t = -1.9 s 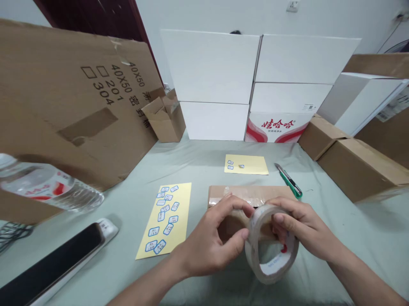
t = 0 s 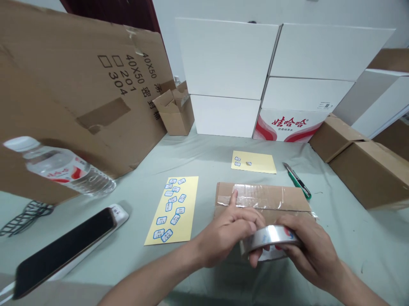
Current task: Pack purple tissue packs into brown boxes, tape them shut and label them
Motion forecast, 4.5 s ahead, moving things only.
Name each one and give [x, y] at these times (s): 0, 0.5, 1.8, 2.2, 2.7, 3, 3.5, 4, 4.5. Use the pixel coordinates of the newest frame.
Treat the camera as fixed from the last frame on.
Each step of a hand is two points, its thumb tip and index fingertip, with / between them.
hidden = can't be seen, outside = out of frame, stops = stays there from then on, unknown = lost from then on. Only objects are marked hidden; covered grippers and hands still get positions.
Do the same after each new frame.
clear tape roll: [271, 242] [270, 241] [268, 240] [282, 254] [282, 252] [282, 251] [283, 253] [277, 239] [282, 223]
left hand: [255, 236]/[256, 249] [256, 231]/[256, 248] [250, 235]/[251, 252] [255, 228]/[270, 213] [257, 219]/[263, 222] [255, 217]/[257, 225] [254, 223]/[254, 226] [249, 204]/[249, 215] [247, 197]/[245, 206]
right hand: [284, 240]/[273, 232] [281, 241]/[273, 232] [276, 241]/[270, 236] [284, 219]/[280, 232] [281, 215]/[280, 231] [280, 215]/[279, 230] [277, 214]/[273, 230] [296, 223]/[271, 203] [291, 223]/[281, 212]

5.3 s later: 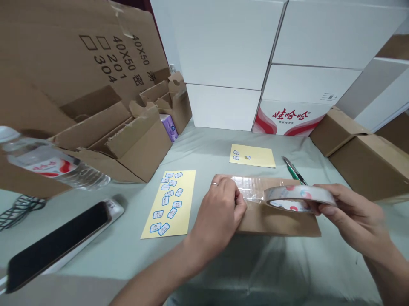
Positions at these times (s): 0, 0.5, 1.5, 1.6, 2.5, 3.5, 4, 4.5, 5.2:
clear tape roll: [299, 200] [293, 200] [301, 200] [300, 198] [301, 199] [312, 199] [304, 189] [278, 163] [275, 151]
green utility knife: [295, 172] [295, 172] [295, 172] [295, 172] hidden [276, 167] [287, 160] [296, 155] [309, 187]
left hand: [235, 193]/[239, 202] [232, 192]/[237, 200] [249, 229]/[253, 197] [256, 236]/[248, 195] [282, 200]/[287, 188] [293, 198]/[296, 188] [279, 185]/[282, 188] [253, 158]/[260, 163] [272, 139]/[266, 138]
right hand: [319, 205]/[311, 199] [308, 205]/[300, 194] [312, 200]/[294, 188] [312, 200]/[296, 186] unknown

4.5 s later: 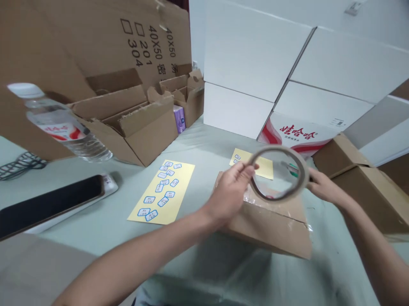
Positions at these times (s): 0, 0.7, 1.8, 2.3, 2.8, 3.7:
clear tape roll: [277, 174] [276, 163] [261, 182] stops
brown cardboard box: [262, 214] [262, 214] [258, 209] [248, 228] [224, 233] [238, 253]
green utility knife: [295, 171] [303, 203] stops
blue-bordered label sticker: hidden hidden hidden hidden [258, 250] [292, 289]
left hand: [254, 163]/[260, 170] [276, 149]/[270, 148] [218, 223]/[232, 184] [242, 209]/[248, 172] [172, 180]/[190, 172] [190, 187]/[210, 180]
right hand: [301, 181]/[294, 179] [293, 156]/[286, 151] [285, 242]/[283, 204] [298, 196]/[284, 184] [245, 300]/[260, 274] [294, 299]/[301, 272]

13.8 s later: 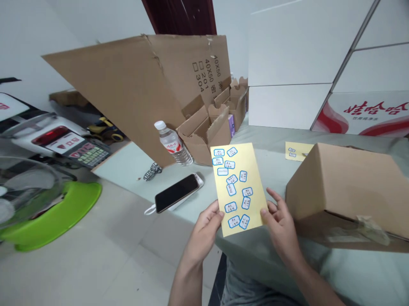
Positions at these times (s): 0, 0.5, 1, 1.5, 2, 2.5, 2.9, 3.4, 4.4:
brown cardboard box: [348, 197] [348, 197] [348, 197] [348, 197] [348, 197] [348, 197] [348, 197] [348, 197] [358, 237]
large yellow sticker sheet: [238, 187] [248, 180] [230, 182] [229, 186] stops
blue-bordered label sticker: [231, 207] [243, 207] outside [401, 174] [377, 151] [362, 147] [362, 150] [356, 153] [383, 198]
left hand: [231, 208]/[235, 199] [240, 208]/[246, 193] [223, 192]/[220, 183] [324, 208]/[326, 167] [333, 153]/[340, 145] [352, 141]/[344, 157] [352, 144]/[339, 157] [345, 144]/[334, 156] [368, 235]/[307, 171]
right hand: [259, 205]/[263, 189] [249, 207]/[249, 211] outside outside/[404, 176] [383, 138]/[380, 157] [387, 146]/[382, 139] [386, 145]/[368, 152] [376, 148]/[357, 155] outside

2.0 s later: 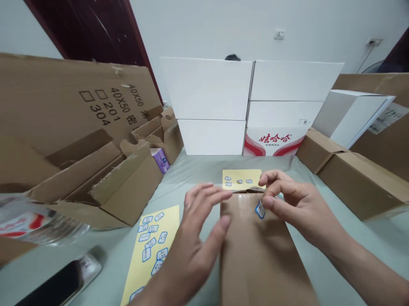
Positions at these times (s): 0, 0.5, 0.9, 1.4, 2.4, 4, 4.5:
brown cardboard box: [262, 251] [262, 251] [262, 251] [262, 251] [275, 302] outside hidden
blue-bordered label sticker: [261, 209] [251, 204] [255, 203] [252, 206] [273, 266] hidden hidden
left hand: [229, 217]/[239, 201] [246, 196]/[243, 214] [250, 195]/[243, 209] [246, 194]/[241, 207] outside/[213, 240] unknown
right hand: [262, 195]/[266, 212] [268, 200]/[262, 197] [269, 197]/[258, 207] [264, 199]/[254, 209] outside/[308, 259] outside unknown

